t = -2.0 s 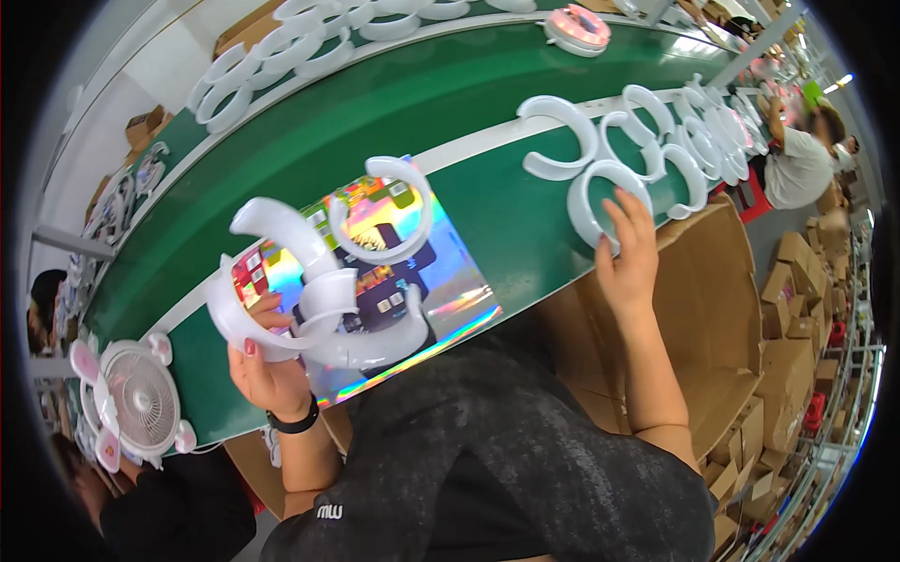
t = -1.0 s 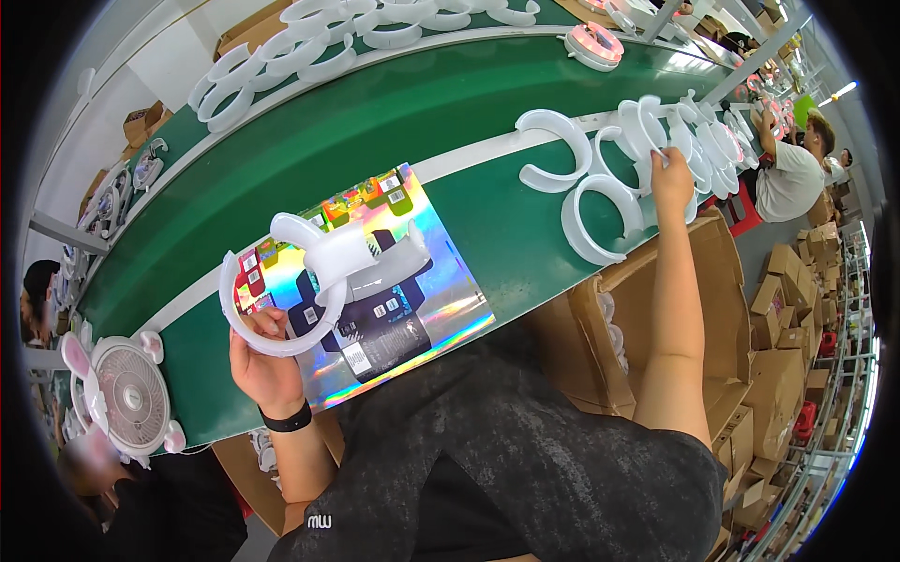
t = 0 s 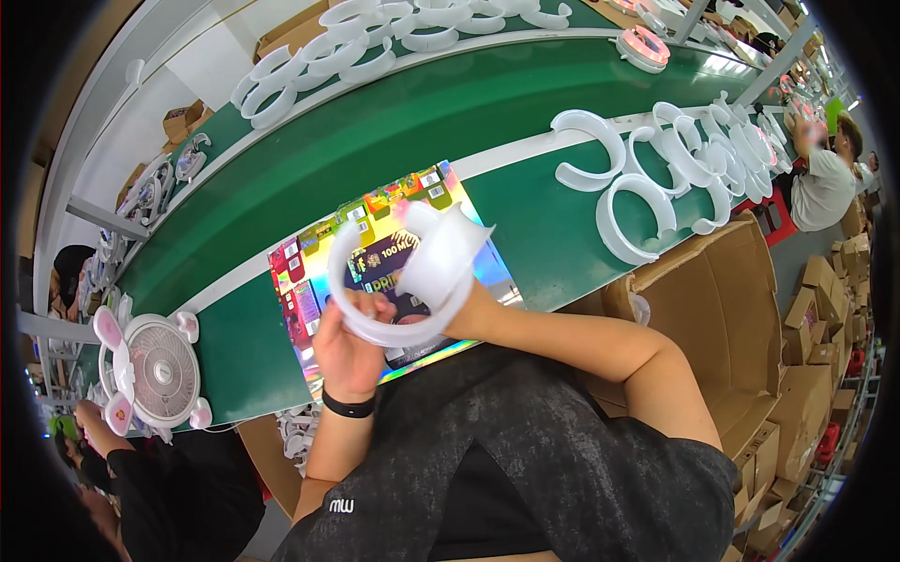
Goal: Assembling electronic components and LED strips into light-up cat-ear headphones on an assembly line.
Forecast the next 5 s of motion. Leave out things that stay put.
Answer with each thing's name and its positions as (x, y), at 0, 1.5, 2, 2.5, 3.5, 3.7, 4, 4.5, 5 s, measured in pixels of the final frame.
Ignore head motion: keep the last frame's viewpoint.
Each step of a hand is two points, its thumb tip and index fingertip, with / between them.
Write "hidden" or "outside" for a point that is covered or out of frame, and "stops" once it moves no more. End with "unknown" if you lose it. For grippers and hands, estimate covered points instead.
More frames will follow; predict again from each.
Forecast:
white C-shaped plastic cover: (394, 288) (434, 254) (767, 121) (737, 156) hidden hidden hidden hidden hidden
white C-shaped plastic cover: (444, 256) (641, 167) stops
left hand: (329, 299)/(349, 308) (371, 287)/(383, 286) (404, 283)/(416, 265) (398, 279)/(410, 273) (387, 224)/(367, 206) (394, 222)/(375, 203) stops
right hand: (409, 325)/(403, 276) (506, 285)/(492, 244) (751, 155)/(752, 143) (725, 172)/(726, 160) (720, 228)/(745, 217) (700, 230)/(724, 222) (702, 244)/(714, 243) (698, 269)/(697, 273) (554, 164)/(551, 133)

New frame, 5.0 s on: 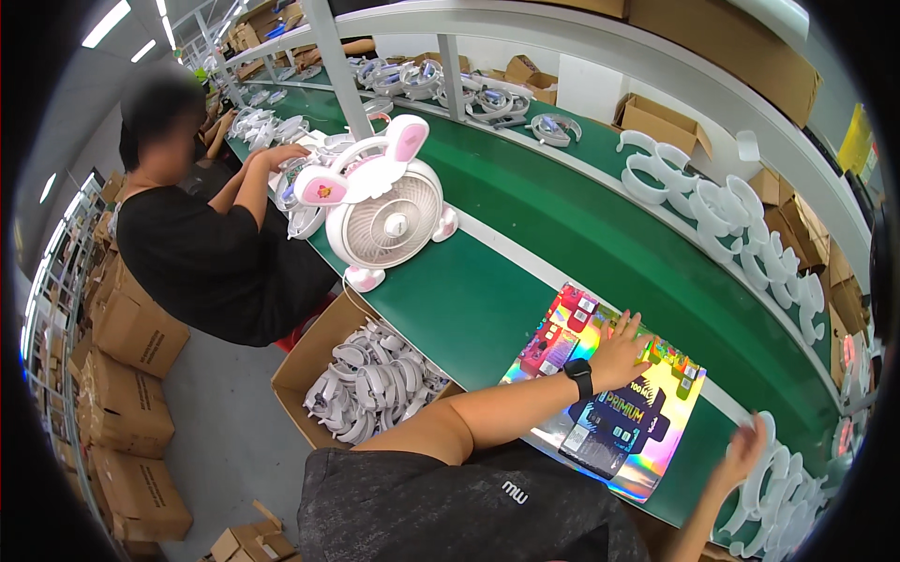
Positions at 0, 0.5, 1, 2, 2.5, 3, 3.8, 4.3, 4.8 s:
pink LED ring with wired white housing: hidden hidden (439, 119) (439, 119) (439, 119) (439, 119) (439, 119) (463, 127) (517, 172)
left hand: (646, 369)/(648, 338) (633, 339)/(629, 317) (634, 357)/(633, 337) (631, 369)/(631, 355) (631, 367)/(628, 355) (616, 292)/(613, 279) (443, 165)/(426, 151) (445, 163)/(435, 155) (557, 197)/(552, 197)
right hand: (741, 439)/(758, 421) (636, 357)/(643, 343) (639, 354)/(651, 333) (634, 356)/(639, 345) (633, 355)/(639, 347) (637, 360)/(641, 346) (637, 369)/(641, 356) (638, 367)/(641, 356) (644, 354)/(652, 330)

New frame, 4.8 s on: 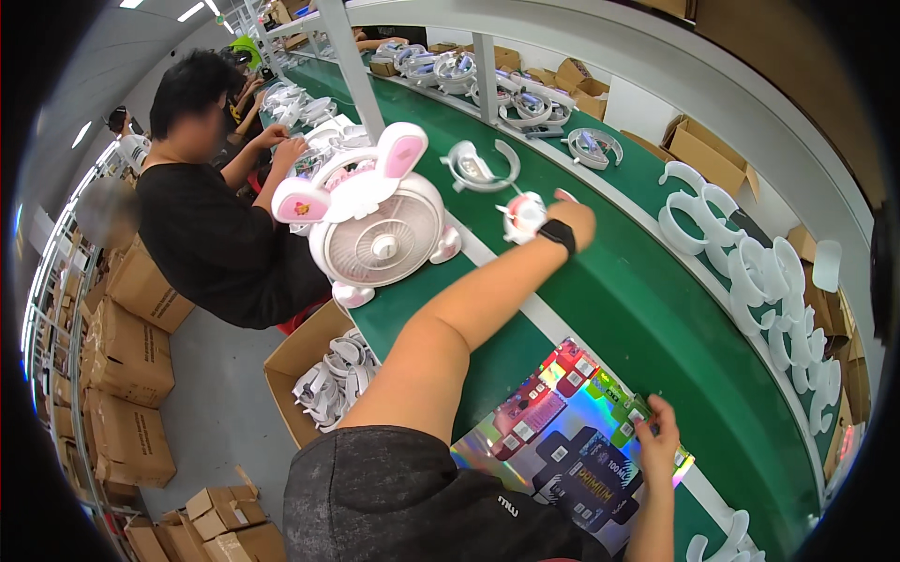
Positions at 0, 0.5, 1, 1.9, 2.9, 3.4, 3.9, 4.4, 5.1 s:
pink LED ring with wired white housing: (523, 211) (630, 339) (693, 342) (639, 483) (567, 490) (567, 494) (563, 489) (556, 487) (554, 489)
left hand: (582, 227)/(576, 225) (632, 302)/(632, 293) (569, 250)/(561, 249) (583, 559)/(624, 536) (563, 497)/(587, 468) (550, 519)/(586, 490) (538, 505)/(566, 498) (546, 506)/(546, 499) (555, 499)/(569, 497)
right hand: (637, 423)/(652, 399) (659, 367)/(669, 347) (700, 354)/(690, 357) (712, 440)/(714, 417) (594, 527)/(610, 512) (573, 525)/(589, 511) (560, 520)/(574, 508) (557, 517)/(567, 510) (560, 515)/(567, 510)

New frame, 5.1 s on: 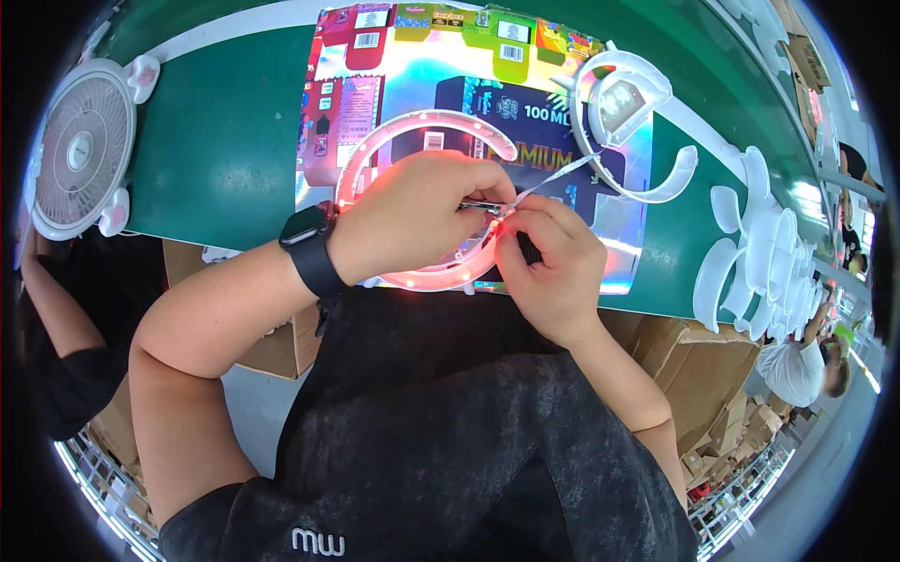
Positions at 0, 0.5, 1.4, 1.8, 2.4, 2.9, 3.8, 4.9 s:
white C-shaped plastic cover: (764, 250) (764, 250) (694, 242) (595, 111) (542, 170) (539, 209) (516, 251) (538, 217)
pink LED ring with wired white housing: (430, 201) (448, 199) (462, 145) (462, 145) (495, 187) (533, 209) (542, 241) (552, 217)
left hand: (479, 215)/(500, 199) (487, 213)/(514, 190) (663, 264)/(733, 209) (481, 203)/(524, 124) (472, 248)/(423, 128) (477, 125)/(489, 92) (500, 171)/(519, 144) (511, 178)/(500, 109)
right hand: (509, 234)/(511, 221) (505, 251)/(512, 225) (738, 319)/(742, 289) (553, 252)/(580, 185) (518, 264)/(486, 224) (615, 271)/(614, 228) (593, 227)/(594, 207) (583, 234)/(615, 197)

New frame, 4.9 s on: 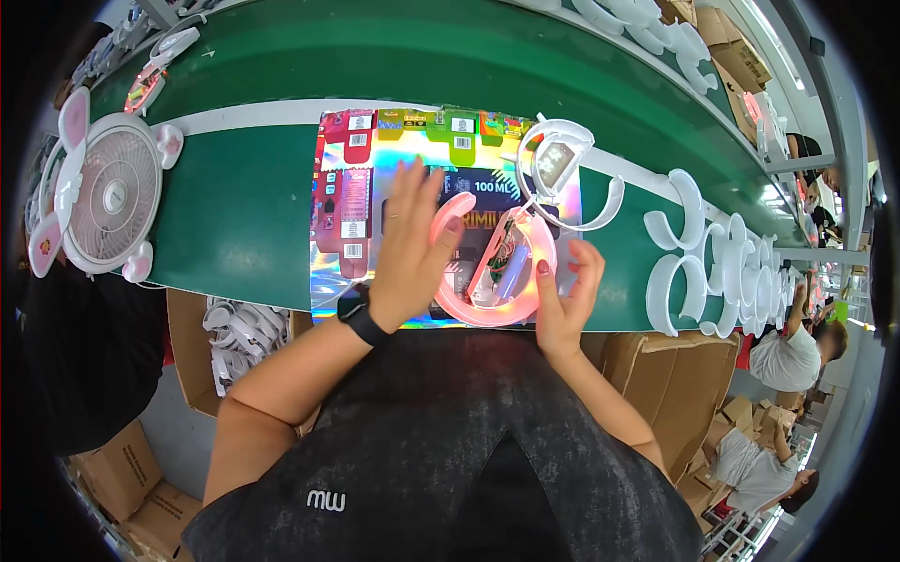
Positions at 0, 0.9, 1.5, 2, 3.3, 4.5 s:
white C-shaped plastic cover: (492, 264) (500, 287) (501, 293) (489, 274) (616, 58) (616, 58)
pink LED ring with wired white housing: (501, 261) (510, 279) (510, 284) (499, 270) (639, 71) (639, 71)
pink LED ring with wired white housing: (146, 87) (146, 87) (146, 87) (146, 87) (146, 87) (249, 96)
left hand: (465, 236)/(454, 187) (459, 221)/(472, 215) (485, 258)/(465, 228) (477, 207)/(463, 195) (383, 135)/(377, 99) (326, 136)/(335, 105)
right hand: (530, 273)/(551, 239) (550, 251)/(536, 236) (540, 257)/(533, 244) (538, 243)/(547, 220) (518, 112)/(552, 76) (461, 142)/(464, 101)

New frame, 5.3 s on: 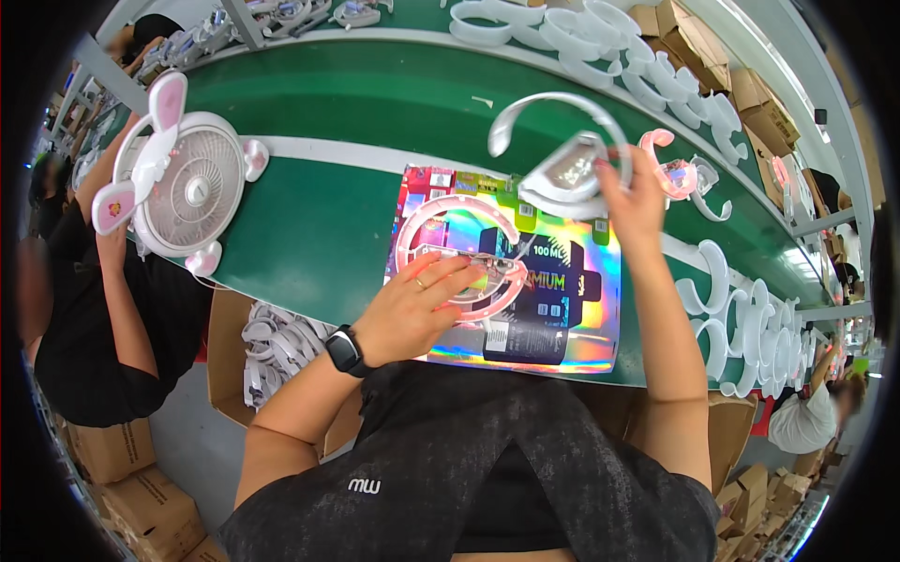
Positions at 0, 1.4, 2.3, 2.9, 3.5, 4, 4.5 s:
white C-shaped plastic cover: (705, 281) (705, 281) (705, 281) (705, 281) (707, 283) (619, 260) (508, 295)
pink LED ring with wired white housing: (464, 260) (472, 294) (465, 293) (465, 295) (475, 291) (484, 290) (490, 306)
left hand: (452, 316)/(447, 312) (498, 296)/(491, 291) (489, 293)/(495, 287) (492, 295)/(508, 280) (501, 285)/(509, 273) (576, 328)/(574, 303) (470, 346)/(456, 247)
right hand: (595, 168)/(606, 150) (516, 317)/(518, 302) (514, 314)/(515, 303) (508, 324)/(512, 305) (703, 302)/(708, 292) (681, 233)/(630, 233) (537, 349)/(516, 328)

